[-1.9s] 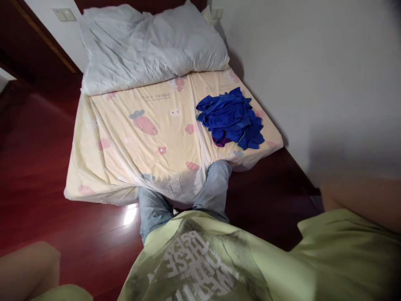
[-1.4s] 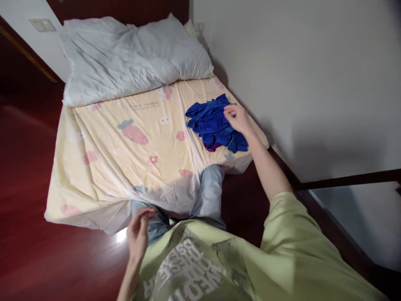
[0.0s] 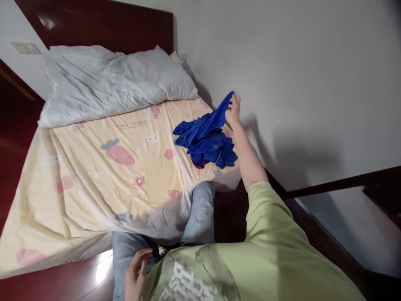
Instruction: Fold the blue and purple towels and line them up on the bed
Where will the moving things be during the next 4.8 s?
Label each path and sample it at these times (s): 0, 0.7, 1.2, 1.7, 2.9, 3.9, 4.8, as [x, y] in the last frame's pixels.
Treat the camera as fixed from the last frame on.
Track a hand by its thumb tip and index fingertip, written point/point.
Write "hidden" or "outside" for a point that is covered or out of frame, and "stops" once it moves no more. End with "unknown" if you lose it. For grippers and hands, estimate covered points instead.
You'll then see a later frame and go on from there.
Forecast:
blue towel: [199, 124] [193, 90] [119, 158] [142, 154] [170, 268] [156, 266] [131, 238]
left hand: [149, 256]/[151, 253] [135, 230]/[142, 224] [116, 208]/[118, 199] [159, 219]/[155, 215] [127, 285]/[126, 294] outside outside

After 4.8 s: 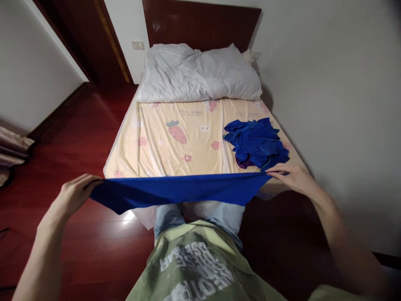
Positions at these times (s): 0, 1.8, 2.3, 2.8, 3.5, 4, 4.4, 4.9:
blue towel: [180, 189] [177, 166] [177, 165] [177, 158] stops
left hand: [98, 181]/[101, 182] [133, 149]/[132, 147] [133, 144]/[130, 145] [137, 141]/[133, 139] [142, 159]/[138, 154] [158, 194]/[156, 186] [172, 211]/[176, 210] [172, 207]/[176, 208]

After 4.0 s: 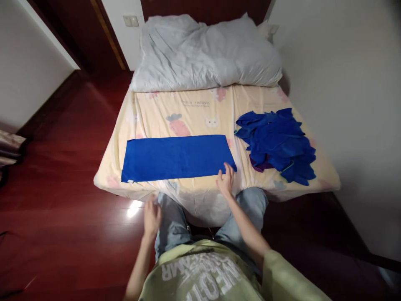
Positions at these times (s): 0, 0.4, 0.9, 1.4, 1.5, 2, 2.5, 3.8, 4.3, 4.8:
blue towel: [179, 157] [179, 157] [179, 157] [179, 157] [179, 157] [181, 157] [182, 158] [208, 121] [215, 126] [208, 144]
left hand: [158, 205]/[157, 194] [175, 224]/[181, 222] [176, 220]/[181, 220] [180, 143]/[180, 142] [181, 140]/[180, 139] [182, 138]/[180, 137] [183, 138]/[181, 142] [152, 42]/[150, 64] [139, 38]/[136, 63] [139, 93]/[138, 110]
right hand: [219, 170]/[221, 162] [187, 182]/[189, 182] [184, 175]/[184, 175] [185, 175]/[182, 176] [185, 175]/[182, 176] [185, 174]/[183, 176] [185, 174]/[183, 176] [292, 98]/[287, 111] [328, 83]/[319, 92] [296, 110]/[294, 116]

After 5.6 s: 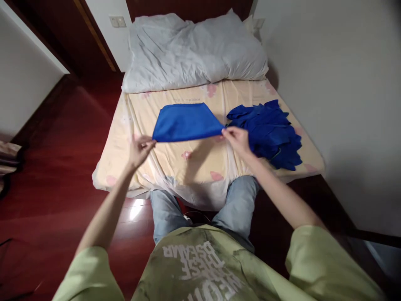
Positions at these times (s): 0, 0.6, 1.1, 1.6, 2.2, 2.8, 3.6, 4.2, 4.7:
blue towel: [186, 122] [187, 156] [187, 157] [188, 159] [187, 158] [187, 157] [186, 149] stops
left hand: [157, 142]/[154, 146] [169, 178]/[169, 178] [161, 155]/[162, 156] [167, 142]/[168, 142] [166, 138]/[167, 139] [166, 137]/[166, 136] [166, 129]/[162, 131] [184, 138]/[182, 132] [188, 154]/[187, 146]
right hand: [222, 131]/[222, 135] [211, 170]/[213, 172] [212, 151]/[210, 152] [197, 138]/[196, 138] [197, 134]/[198, 133] [197, 133]/[198, 131] [200, 125]/[201, 126] [190, 136]/[190, 130] [190, 152]/[190, 142]

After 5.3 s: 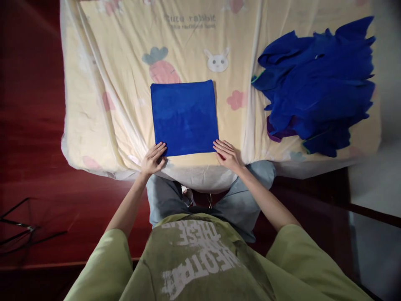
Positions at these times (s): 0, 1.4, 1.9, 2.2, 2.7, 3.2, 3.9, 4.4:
left hand: [165, 159]/[169, 147] [160, 154]/[167, 146] [159, 148]/[163, 145] [157, 146]/[161, 146] [158, 145]/[158, 148] [157, 143]/[155, 150] [159, 143]/[157, 150] [159, 143]/[157, 146]
right hand: [217, 155]/[210, 148] [218, 148]/[210, 145] [220, 147]/[212, 140] [220, 142]/[216, 139] [220, 138]/[219, 141] [220, 137]/[219, 141] [219, 136]/[219, 140] [219, 136]/[219, 138]

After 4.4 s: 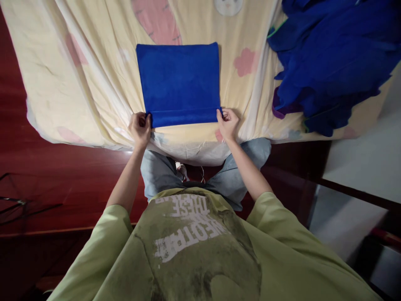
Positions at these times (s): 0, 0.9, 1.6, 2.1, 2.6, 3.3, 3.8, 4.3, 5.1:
blue towel: [179, 85] [179, 85] [179, 84] [180, 84] [181, 89] [181, 97] stops
left hand: [149, 114]/[147, 118] [162, 127]/[155, 116] [156, 123]/[154, 115] [152, 121]/[152, 114] [149, 118]/[146, 117] [146, 116]/[145, 122] [146, 116]/[145, 123] [148, 117]/[145, 124] [149, 117]/[146, 122]
right hand: [218, 108]/[218, 111] [214, 117]/[211, 109] [218, 119]/[210, 109] [220, 117]/[213, 111] [220, 115]/[217, 111] [219, 112]/[218, 108] stops

